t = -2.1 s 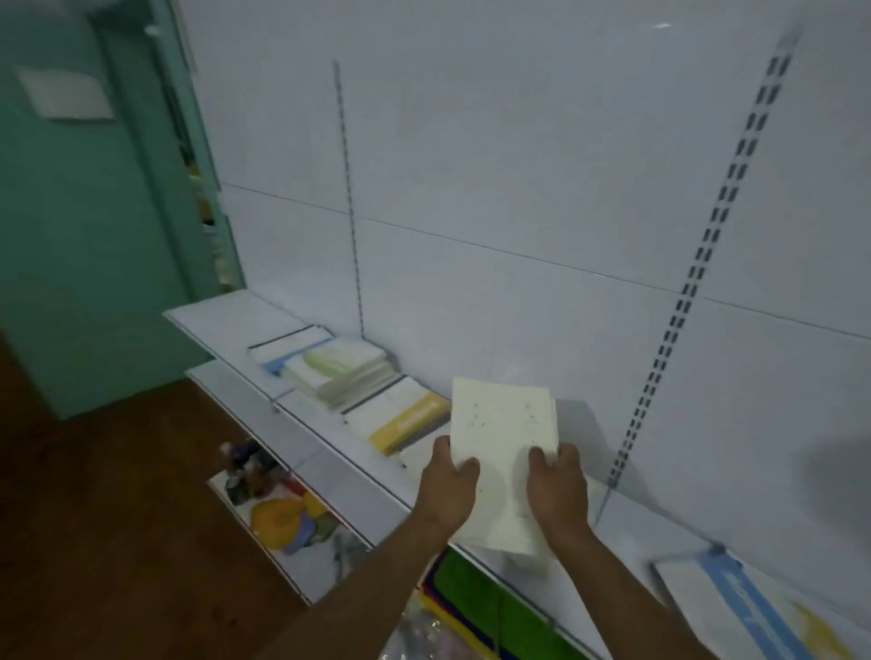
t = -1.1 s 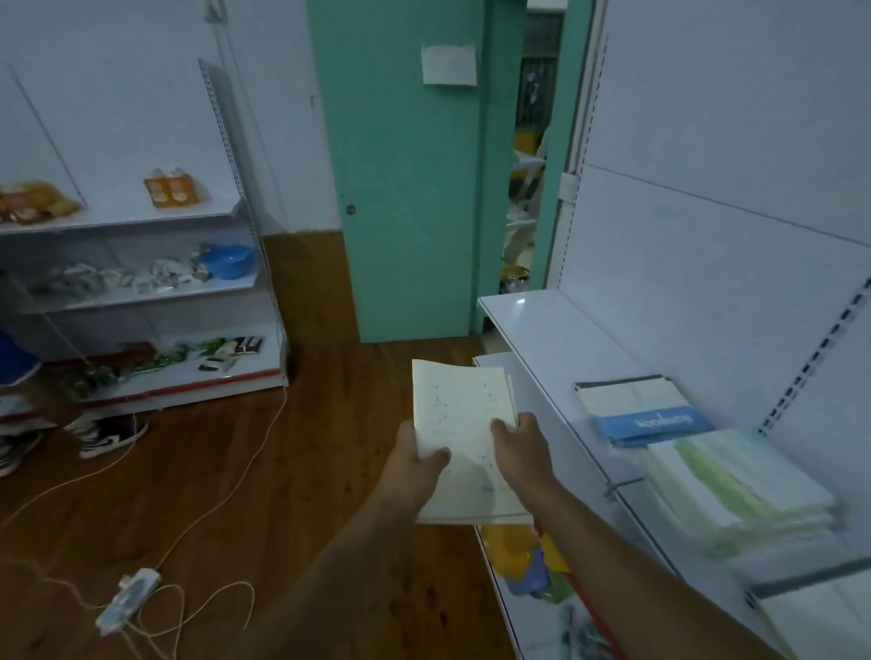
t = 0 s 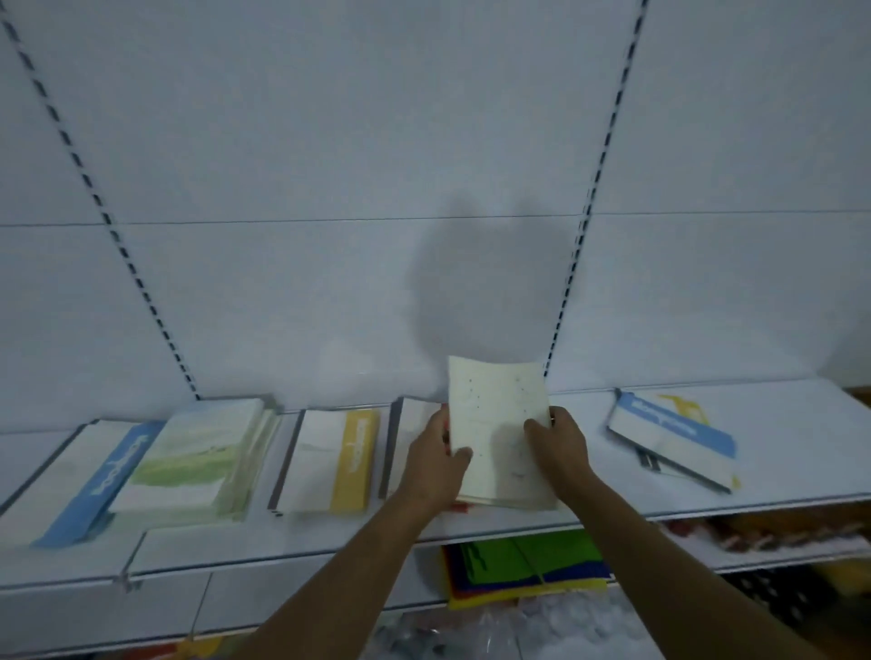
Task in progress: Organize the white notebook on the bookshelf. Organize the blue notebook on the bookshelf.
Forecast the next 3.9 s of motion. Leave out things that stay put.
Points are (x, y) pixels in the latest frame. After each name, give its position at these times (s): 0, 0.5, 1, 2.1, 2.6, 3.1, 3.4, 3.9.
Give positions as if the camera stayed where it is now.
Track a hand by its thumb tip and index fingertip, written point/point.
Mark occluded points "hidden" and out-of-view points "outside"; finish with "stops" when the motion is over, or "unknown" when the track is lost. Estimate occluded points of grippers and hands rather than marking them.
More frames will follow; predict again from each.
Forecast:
cream-white notebook: (499, 430) (510, 438) (510, 429) (520, 436) stops
left hand: (466, 446)/(456, 407) (494, 445)/(489, 423) (585, 424)/(580, 414) outside (686, 435)/(675, 455) (695, 456)/(662, 453) (693, 455)/(668, 460) (681, 445)/(672, 454)
right hand: (531, 420)/(537, 412) (538, 432)/(553, 419) (624, 443)/(633, 441) outside (706, 422)/(702, 417) (683, 437)/(690, 414) (690, 444)/(692, 419) (674, 432)/(676, 423)

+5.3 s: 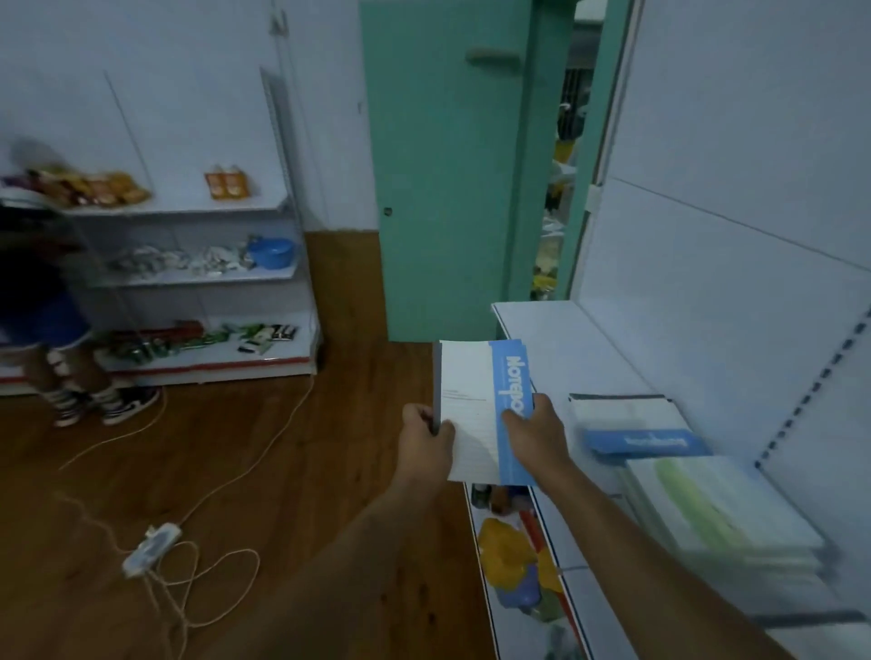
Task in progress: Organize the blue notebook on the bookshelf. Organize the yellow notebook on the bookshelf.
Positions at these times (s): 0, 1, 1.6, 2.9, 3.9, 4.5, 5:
blue-striped notebook: (483, 411) (393, 277) (516, 279) (621, 409) (640, 426) stops
left hand: (444, 418)/(435, 417) (376, 284)/(368, 277) (503, 282)/(500, 275) (598, 402)/(629, 389) (646, 557)/(648, 564) outside unknown
right hand: (505, 409)/(516, 403) (410, 282)/(415, 282) (548, 290)/(549, 296) (636, 429)/(660, 440) outside unknown

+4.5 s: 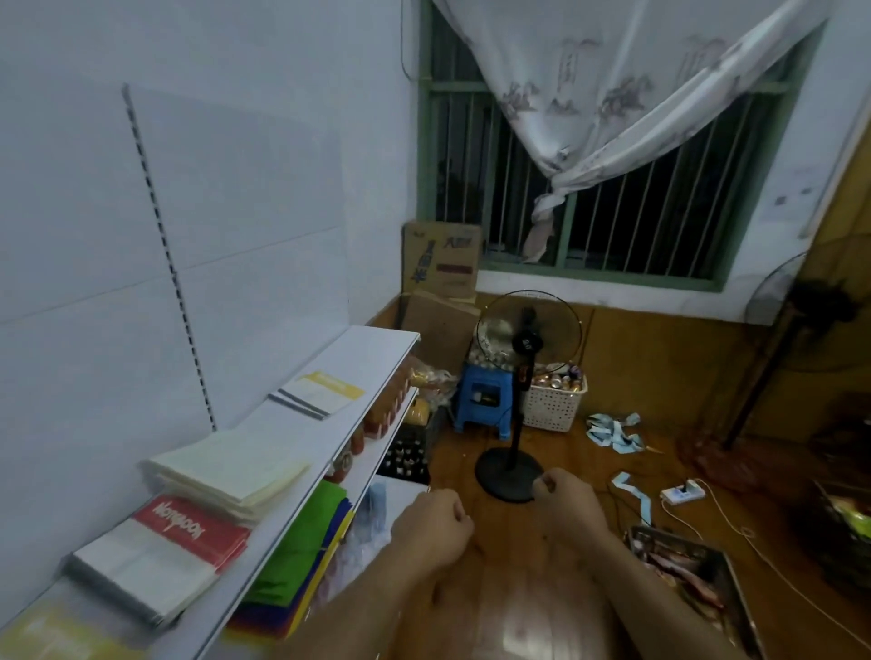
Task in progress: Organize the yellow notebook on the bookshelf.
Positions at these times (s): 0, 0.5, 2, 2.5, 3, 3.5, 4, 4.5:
yellow-striped notebooks: (317, 393) (317, 393) (326, 384) (324, 380) (265, 410) outside outside outside
left hand: (469, 509)/(465, 519) (476, 393)/(471, 398) (320, 392)/(298, 397) (319, 383)/(302, 386) (285, 407)/(262, 413) outside outside outside
right hand: (538, 480)/(534, 492) (518, 374)/(516, 380) (339, 376)/(344, 379) (325, 367)/(333, 372) (250, 389)/(248, 399) outside outside outside

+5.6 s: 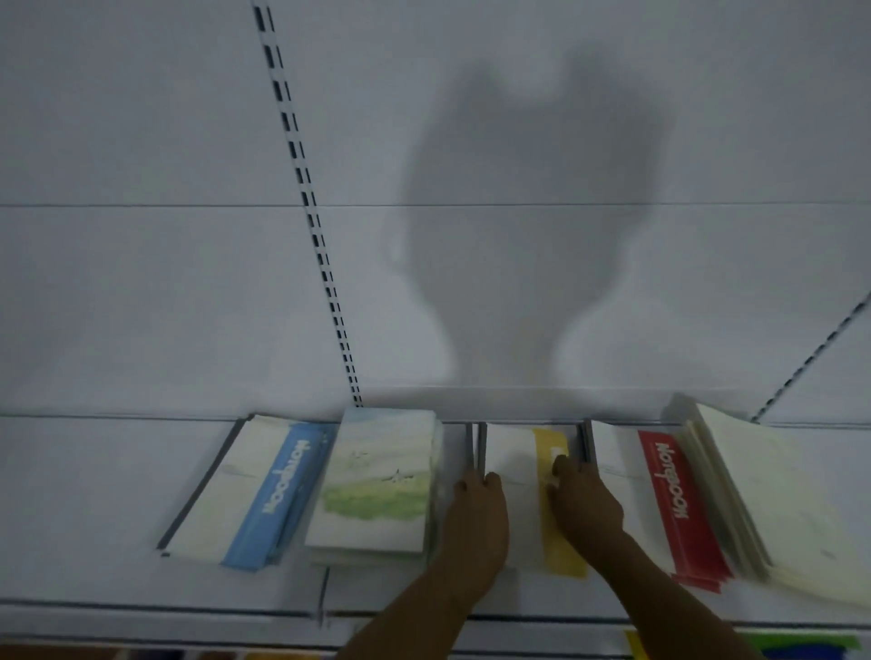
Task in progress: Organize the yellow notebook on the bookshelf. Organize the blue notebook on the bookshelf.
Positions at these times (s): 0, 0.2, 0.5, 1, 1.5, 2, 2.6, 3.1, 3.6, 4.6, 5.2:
stack of blue-striped notebooks: (249, 493) (249, 493) (249, 493) (249, 493) (249, 493) (249, 493) (243, 495) (256, 490) (197, 449) (142, 477) (150, 482)
left hand: (481, 505)/(485, 473) (482, 497)/(485, 472) (495, 509)/(488, 491) (511, 506)/(488, 470) (515, 488)/(489, 460) (402, 416)/(402, 412) (209, 475)/(199, 457) (229, 462)/(227, 466) (140, 424)/(148, 432) (95, 421)/(111, 421) (85, 428)/(123, 434)
right hand: (555, 475)/(557, 466) (555, 472)/(552, 468) (554, 479)/(552, 469) (537, 487)/(547, 461) (513, 486)/(536, 463) (421, 413)/(427, 393) (235, 472)/(273, 458) (256, 463)/(302, 457) (200, 428)/(232, 427) (187, 429)/(149, 444) (189, 436)/(171, 433)

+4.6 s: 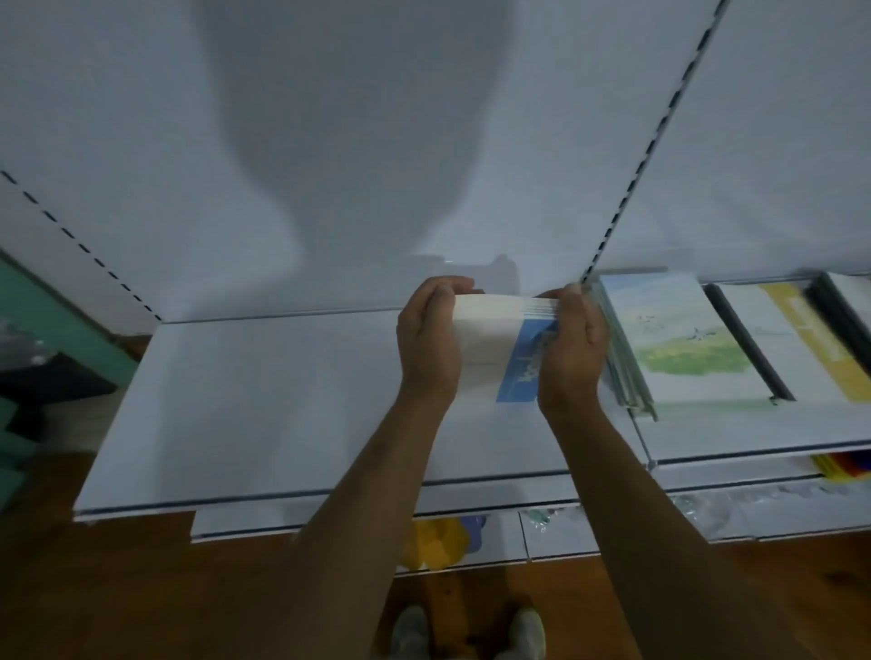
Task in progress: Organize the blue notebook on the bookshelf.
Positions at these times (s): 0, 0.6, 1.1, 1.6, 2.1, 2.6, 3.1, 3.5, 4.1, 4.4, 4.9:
stack of blue-striped notebooks: (499, 348) (530, 350) (518, 357) (528, 369) (524, 377) (527, 382) (522, 385) (517, 383) (513, 355) (507, 384) (511, 372)
left hand: (446, 290)/(473, 287) (480, 291)/(514, 297) (462, 288)/(489, 278) (456, 310)/(493, 323) (423, 347)/(472, 340) (449, 353)/(493, 348) (446, 364)/(487, 361) (445, 370)/(483, 368) (433, 346)/(477, 358) (445, 374)/(475, 362) (436, 368)/(470, 365)
right hand: (568, 288)/(542, 306) (593, 292)/(564, 292) (591, 294)/(557, 311) (608, 304)/(594, 338) (646, 321)/(568, 322) (588, 352)/(566, 365) (579, 366)/(565, 377) (572, 376)/(552, 388) (577, 355)/(543, 362) (566, 387)/(541, 390) (566, 381)/(543, 384)

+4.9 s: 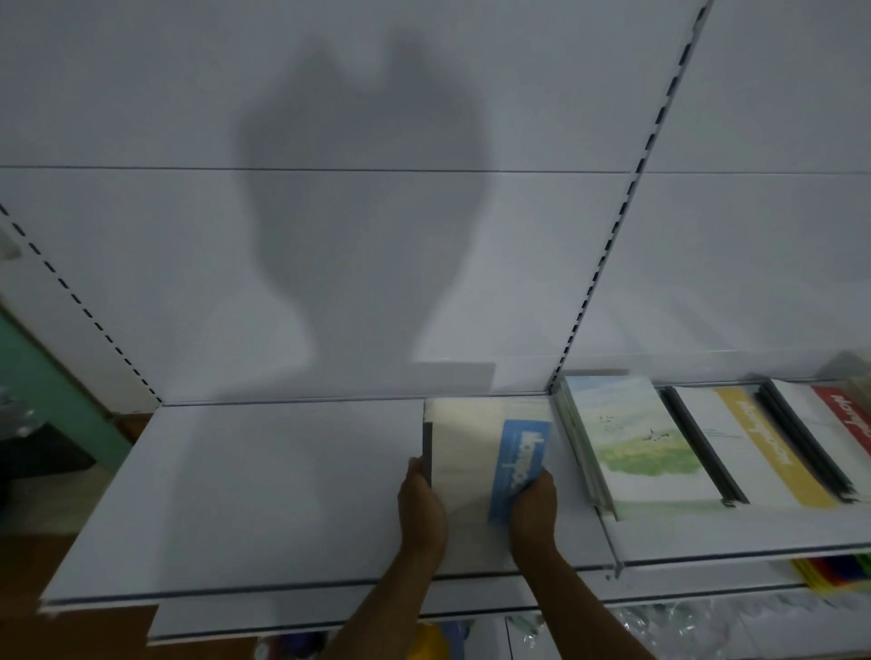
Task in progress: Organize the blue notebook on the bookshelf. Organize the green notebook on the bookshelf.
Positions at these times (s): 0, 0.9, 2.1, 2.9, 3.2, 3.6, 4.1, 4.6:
stack of blue-striped notebooks: (483, 465) (462, 451) (462, 456) (451, 457) stops
stack of green landscape notebooks: (636, 444) (636, 444) (636, 444) (640, 444) (638, 445) (645, 457) (672, 419) (671, 409)
left hand: (413, 460)/(444, 458) (424, 449)/(418, 470) (446, 421)/(432, 413) (623, 399)/(578, 417) (627, 391)/(595, 417) (628, 403)/(617, 417) (668, 415)/(621, 370) (668, 428)/(616, 374)
right hand: (533, 476)/(512, 479) (499, 449)/(500, 469) (504, 426)/(506, 419) (662, 392)/(675, 389) (643, 394)/(642, 409) (652, 407)/(645, 415) (720, 419)/(691, 373) (702, 422)/(682, 367)

